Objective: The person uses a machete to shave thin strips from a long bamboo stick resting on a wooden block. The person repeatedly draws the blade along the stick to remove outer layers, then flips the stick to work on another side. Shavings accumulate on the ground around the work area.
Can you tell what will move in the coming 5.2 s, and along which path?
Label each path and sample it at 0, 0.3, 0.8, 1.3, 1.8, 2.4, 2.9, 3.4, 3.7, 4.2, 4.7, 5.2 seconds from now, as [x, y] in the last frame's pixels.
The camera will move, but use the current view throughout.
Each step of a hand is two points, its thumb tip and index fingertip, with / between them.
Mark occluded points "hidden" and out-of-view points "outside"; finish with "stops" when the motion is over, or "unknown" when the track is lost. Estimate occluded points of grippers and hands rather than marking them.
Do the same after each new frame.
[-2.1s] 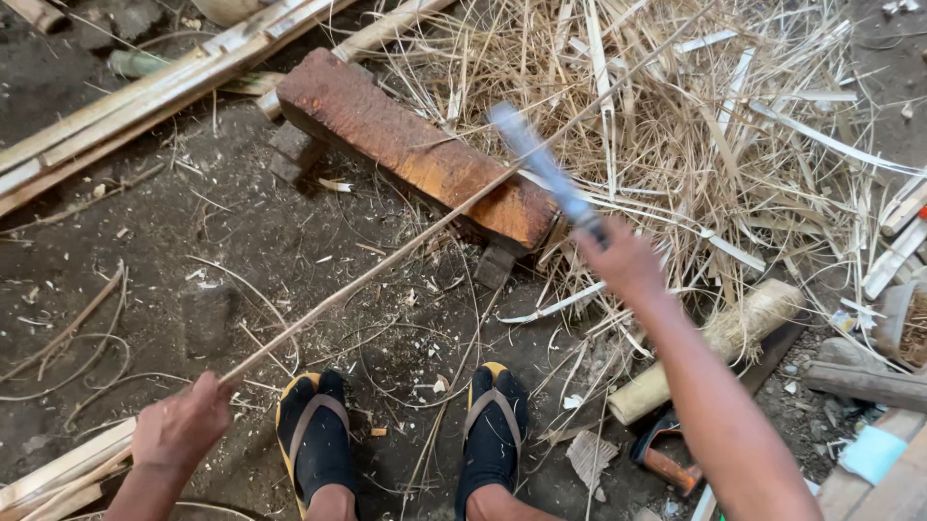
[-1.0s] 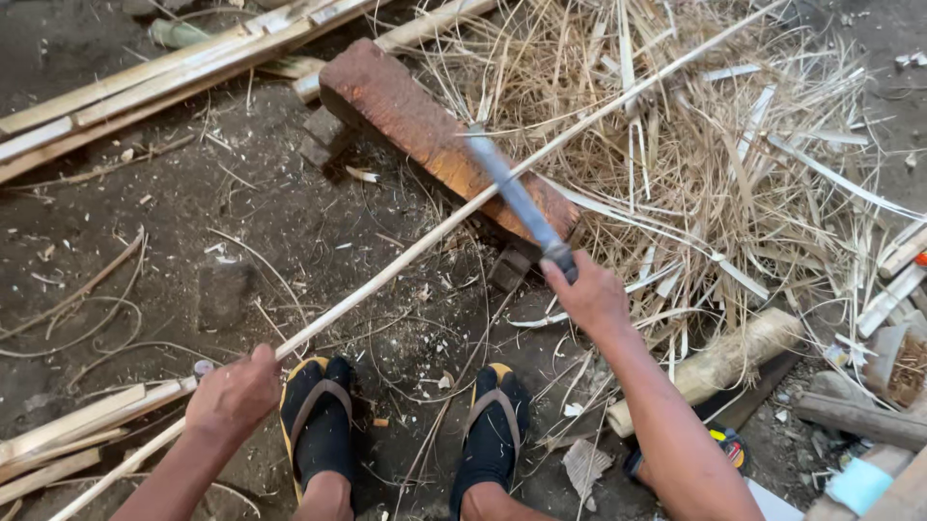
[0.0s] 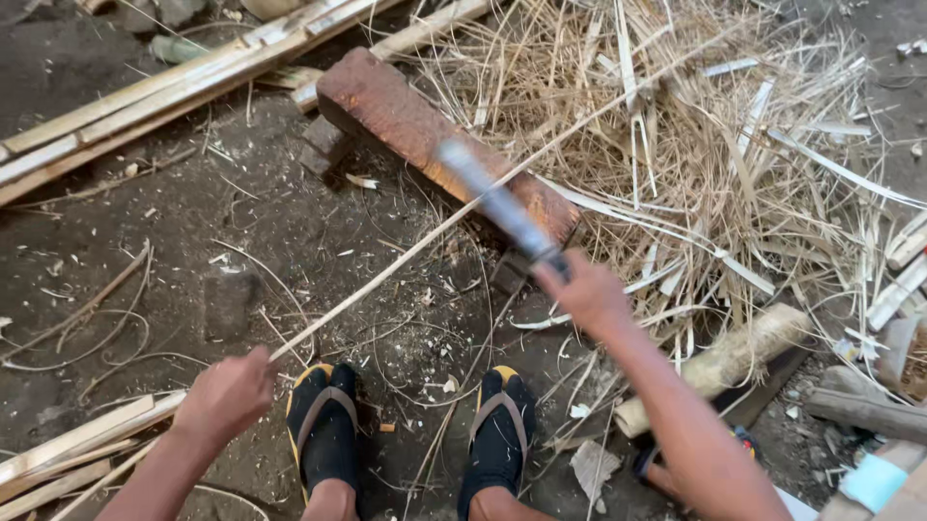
machete with dark handle: [504, 210] [429, 258] [447, 245] [550, 178] [582, 180] [526, 218] [450, 288] [492, 252] [535, 213] [410, 310] [422, 299] [419, 312]
long thin bamboo stick: [420, 246] [439, 235] [440, 227] [442, 226] [463, 214] [505, 205] [485, 227] [476, 223] [449, 231] [463, 235] [445, 225] [455, 233]
left hand: [273, 362]/[259, 368] [324, 333]/[309, 351] [321, 324]/[305, 341] [270, 354]/[242, 382] [235, 372]/[212, 388] [423, 274]/[407, 291] [384, 295]/[373, 313] [260, 364]/[243, 370] [293, 356]/[282, 368] [339, 332]/[321, 344] [269, 362]/[257, 378] [252, 382]/[241, 384]
right hand: [538, 272]/[559, 277] [474, 313]/[501, 320] [479, 315]/[508, 314] [556, 244]/[577, 257] [598, 240]/[618, 252] [538, 294]/[561, 308] [513, 330]/[538, 334] [540, 313]/[558, 304] [554, 281]/[569, 282] [475, 352]/[501, 342] [499, 350]/[518, 333] [496, 360]/[519, 347]

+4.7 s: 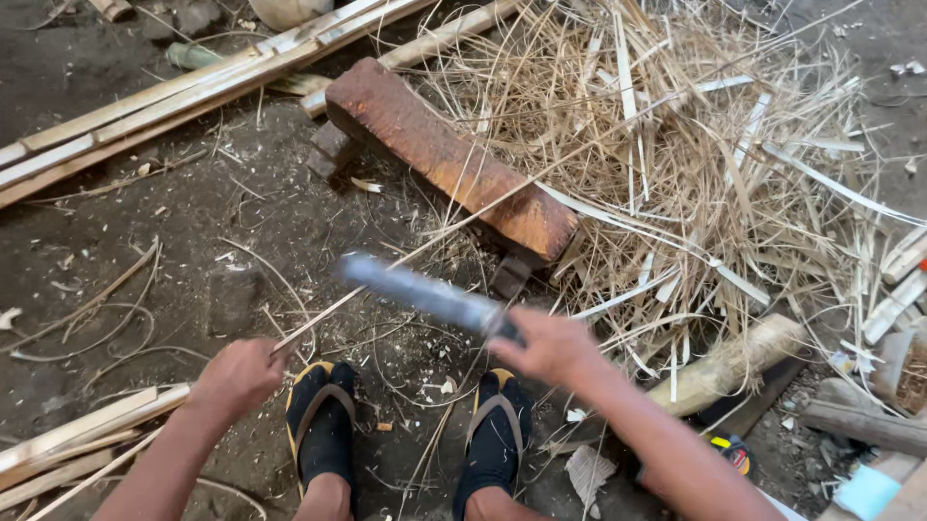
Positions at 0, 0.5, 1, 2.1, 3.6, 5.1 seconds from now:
machete with dark handle: [432, 297] [429, 310] [521, 229] [599, 200] [586, 185] [546, 201]
long thin bamboo stick: [456, 227] [466, 236] [477, 237] [448, 261] [431, 261] [438, 250]
left hand: [284, 352]/[273, 368] [268, 371]/[256, 374] [353, 307]/[327, 321] [256, 359]/[236, 373] [252, 376]/[238, 376] [335, 323]/[329, 327]
right hand: [504, 348]/[525, 333] [501, 359]/[525, 348] [533, 299]/[552, 310] [612, 263]/[633, 277] [590, 250]/[608, 269] [553, 270]/[578, 277]

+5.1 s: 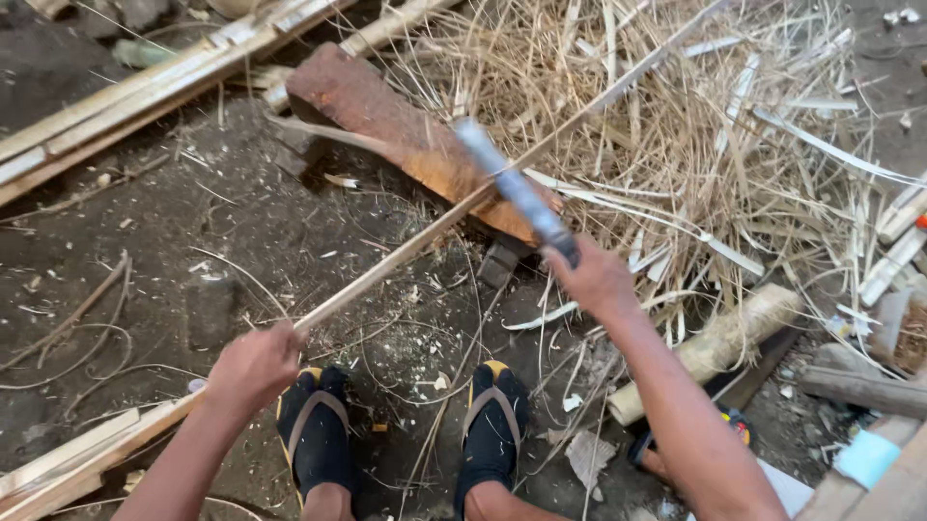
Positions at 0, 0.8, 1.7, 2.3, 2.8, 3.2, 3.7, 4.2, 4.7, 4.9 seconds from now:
machete with dark handle: [516, 191] [418, 293] [456, 244] [389, 311] [496, 195] [382, 309] [424, 243] [449, 225] [502, 186] [398, 291]
long thin bamboo stick: [408, 249] [419, 262] [404, 249] [437, 226] [407, 235] [414, 232] [428, 232] [415, 225] [406, 229] [414, 227]
left hand: [303, 335]/[298, 337] [334, 314]/[330, 319] [260, 363]/[251, 363] [338, 309]/[327, 320] [259, 358]/[249, 361] [263, 349]/[255, 358] [333, 312]/[323, 320] [320, 309]/[310, 320] [261, 344]/[245, 361] [257, 339]/[241, 358]
right hand: [527, 263]/[553, 268] [476, 328]/[507, 322] [517, 296]/[539, 284] [456, 338]/[485, 335] [525, 263]/[550, 267] [467, 340]/[495, 332] [480, 307]/[506, 307] [474, 309]/[504, 312] [521, 253]/[540, 267] [474, 317]/[500, 313]

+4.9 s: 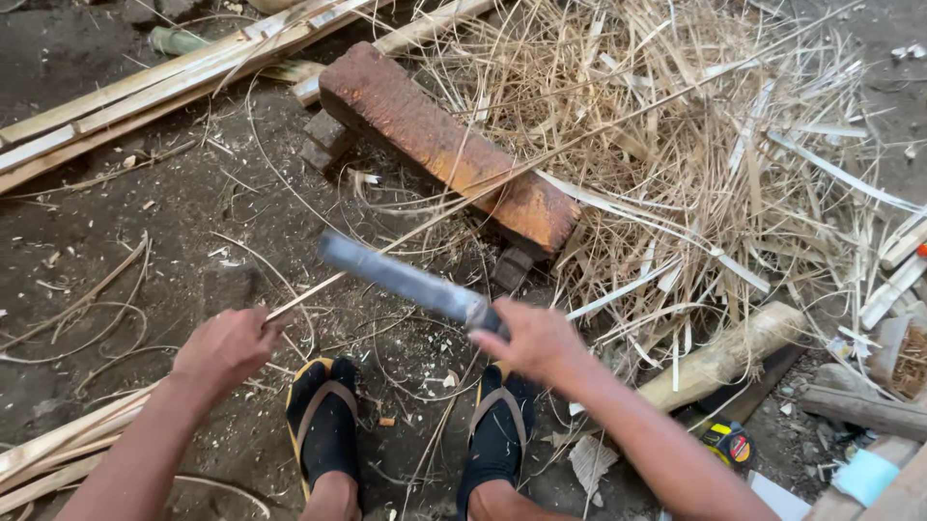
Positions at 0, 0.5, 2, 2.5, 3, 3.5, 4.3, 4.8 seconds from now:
machete with dark handle: [414, 285] [408, 299] [496, 237] [431, 287] [407, 289] [449, 250] [648, 170] [566, 187]
long thin bamboo stick: [432, 223] [450, 222] [433, 243] [421, 235] [408, 250] [395, 244] [394, 256] [397, 259]
left hand: [272, 323]/[255, 341] [273, 315]/[264, 324] [375, 271]/[369, 276] [284, 317]/[274, 321] [331, 301]/[321, 309] [291, 311]/[276, 324] [271, 335]/[262, 342] [293, 324]/[273, 349]
right hand: [488, 316]/[513, 314] [484, 331]/[512, 325] [523, 297]/[546, 301] [507, 315]/[532, 302] [472, 329]/[501, 325] [505, 302]/[529, 303] [630, 225]/[643, 253] [574, 253]/[597, 265]

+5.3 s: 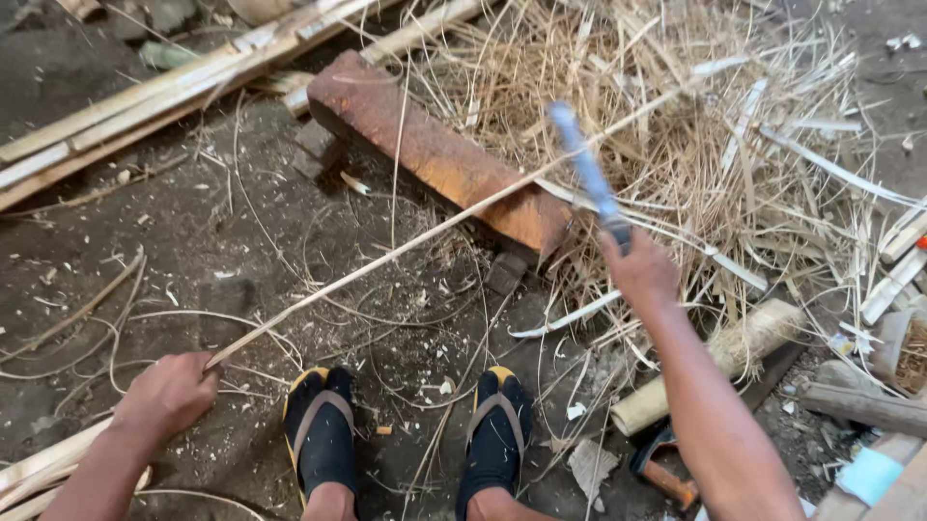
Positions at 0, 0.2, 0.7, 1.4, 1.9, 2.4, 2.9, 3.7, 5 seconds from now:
machete with dark handle: [589, 174] [544, 190] [419, 288] [460, 232] [473, 222] [442, 262] [540, 184] [383, 314] [483, 208]
long thin bamboo stick: [362, 271] [366, 245] [401, 265] [387, 273] [389, 274] [379, 282] [371, 288] [384, 268] [353, 275]
left hand: [213, 364]/[209, 371] [282, 325]/[263, 337] [356, 315]/[344, 340] [331, 321]/[320, 337] [325, 335]/[314, 345] [352, 315]/[343, 319] [305, 343]/[293, 344] [288, 333]/[271, 347] [298, 315]/[287, 331]
right hand: [589, 245]/[610, 258] [565, 274]/[589, 266] [481, 335]/[509, 332] [498, 300]/[525, 298] [513, 275]/[546, 283] [494, 303]/[524, 297] [553, 247]/[581, 254] [460, 331]/[493, 323] [507, 283]/[535, 283]

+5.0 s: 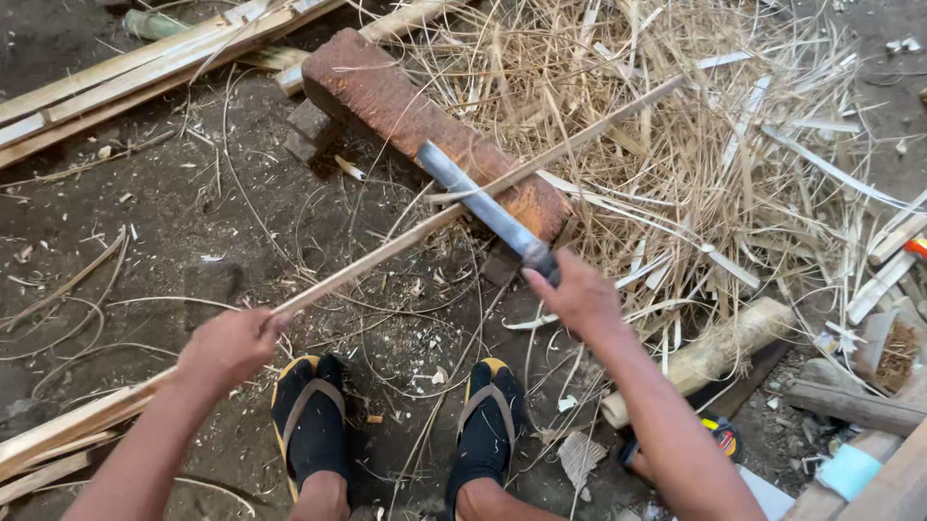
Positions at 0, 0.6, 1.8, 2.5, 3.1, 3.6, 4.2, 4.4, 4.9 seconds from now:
machete with dark handle: [487, 210] [511, 202] [425, 278] [581, 182] [627, 171] [416, 271] [492, 229] [487, 230] [586, 187]
long thin bamboo stick: [350, 272] [327, 285] [378, 272] [331, 295] [307, 297] [360, 253] [342, 276] [335, 265] [310, 291]
left hand: [293, 312]/[281, 328] [286, 315]/[264, 339] [367, 284]/[360, 292] [254, 356]/[244, 359] [256, 332]/[221, 354] [359, 256]/[342, 270] [300, 285]/[299, 292] [256, 298]/[255, 302] [196, 347]/[189, 348]
right hand: [508, 288]/[537, 288] [537, 272]/[566, 278] [476, 330]/[507, 319] [582, 252]/[606, 269] [624, 239]/[643, 258] [478, 313]/[505, 318] [505, 304]/[528, 309] [539, 295]/[560, 299] [596, 265]/[613, 275]

